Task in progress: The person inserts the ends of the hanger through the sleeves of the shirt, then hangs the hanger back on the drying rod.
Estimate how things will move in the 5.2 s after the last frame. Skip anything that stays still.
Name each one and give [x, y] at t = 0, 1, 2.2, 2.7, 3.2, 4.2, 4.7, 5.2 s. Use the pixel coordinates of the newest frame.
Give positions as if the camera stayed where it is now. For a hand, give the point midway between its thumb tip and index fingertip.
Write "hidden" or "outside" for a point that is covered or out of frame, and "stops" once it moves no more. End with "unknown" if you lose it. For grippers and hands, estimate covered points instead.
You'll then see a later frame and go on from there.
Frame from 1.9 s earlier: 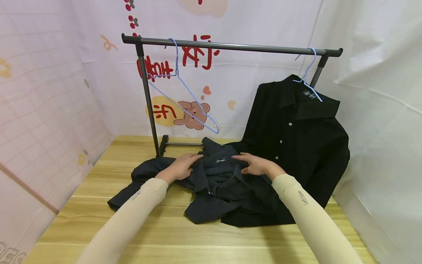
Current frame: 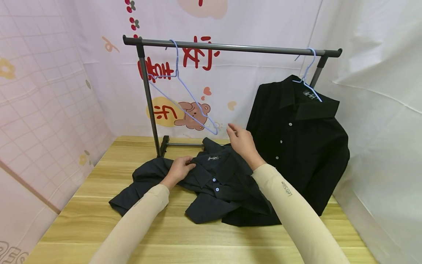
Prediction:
light blue wire hanger: [178, 76] [177, 76] [194, 69] [221, 82] [240, 111] [248, 142] [230, 142] [208, 146]
left hand: [195, 162] [195, 163] [195, 161] [195, 158] [197, 155] [192, 149] [202, 154] [207, 148]
right hand: [228, 126] [199, 112] [218, 107] [241, 122] [264, 144] [284, 165] [266, 158] [243, 159]

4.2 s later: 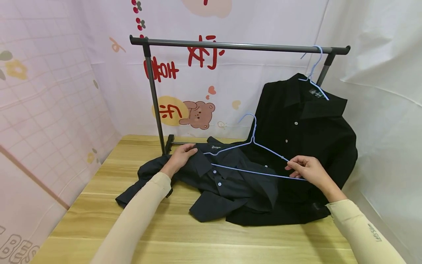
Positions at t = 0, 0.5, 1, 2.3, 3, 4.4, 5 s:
light blue wire hanger: [253, 142] [234, 142] [212, 145] [220, 152] [222, 153] [239, 143] [240, 144]
left hand: [197, 148] [207, 153] [212, 147] [218, 154] [196, 163] unknown
right hand: [289, 165] [271, 158] [248, 158] [220, 161] [222, 160] [236, 149] [238, 148]

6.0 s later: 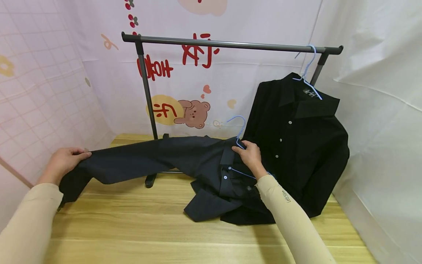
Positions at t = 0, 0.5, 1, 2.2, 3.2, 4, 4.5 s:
dark navy button-up shirt: [219, 174] [218, 176] [218, 177] [212, 172] stops
light blue wire hanger: [238, 143] [232, 144] [226, 145] [197, 138] [192, 135] [187, 130] [191, 129]
right hand: [235, 147] [230, 149] [225, 150] [236, 146] [241, 142] [242, 135] [220, 154]

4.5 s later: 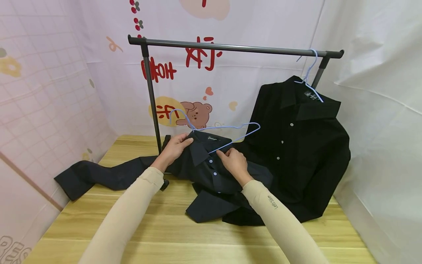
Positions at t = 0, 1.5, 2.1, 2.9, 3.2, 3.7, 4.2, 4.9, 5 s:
dark navy button-up shirt: [214, 172] [213, 168] [213, 168] [212, 171] [214, 170] [214, 171] [215, 170] [205, 160] [202, 157]
light blue wire hanger: [194, 130] [183, 135] [181, 138] [200, 135] [190, 131] [204, 131] [214, 127] [213, 111] [209, 108]
left hand: [194, 140] [182, 144] [180, 144] [197, 139] [189, 136] [193, 138] [171, 143] [136, 119] [131, 116]
right hand: [223, 155] [243, 142] [239, 144] [214, 145] [234, 138] [231, 144] [241, 141] [233, 131] [230, 129]

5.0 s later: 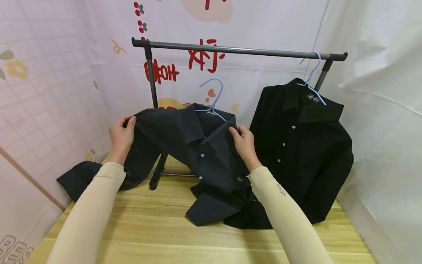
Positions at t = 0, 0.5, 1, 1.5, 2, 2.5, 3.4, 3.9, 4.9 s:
dark navy button-up shirt: [204, 158] [207, 171] [207, 172] [206, 171] [205, 173] [204, 172] [199, 165] [190, 156] [193, 164]
light blue wire hanger: [212, 109] [209, 129] [207, 130] [208, 129] [206, 130] [204, 130] [190, 121] [174, 111] [187, 121]
left hand: [134, 117] [147, 138] [190, 138] [191, 136] [190, 138] [188, 139] [177, 129] [161, 121] [173, 130]
right hand: [232, 131] [232, 140] [229, 139] [228, 143] [221, 141] [221, 142] [241, 143] [255, 158] [232, 140]

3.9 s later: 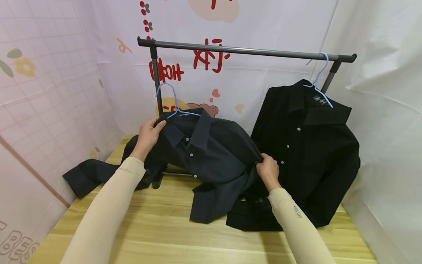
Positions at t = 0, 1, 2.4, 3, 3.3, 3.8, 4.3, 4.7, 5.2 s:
dark navy button-up shirt: [194, 156] [197, 164] [205, 166] [212, 165] [216, 167] [217, 161] [217, 160] [216, 157] [216, 154]
light blue wire hanger: [178, 111] [191, 121] [210, 120] [232, 124] [240, 129] [242, 121] [242, 119] [238, 113] [238, 108]
left hand: [165, 120] [177, 130] [163, 135] [139, 152] [127, 154] [110, 147] [165, 149] [181, 154] [186, 153]
right hand: [259, 159] [236, 141] [245, 145] [258, 156] [264, 161] [266, 158] [265, 156] [264, 150] [265, 146]

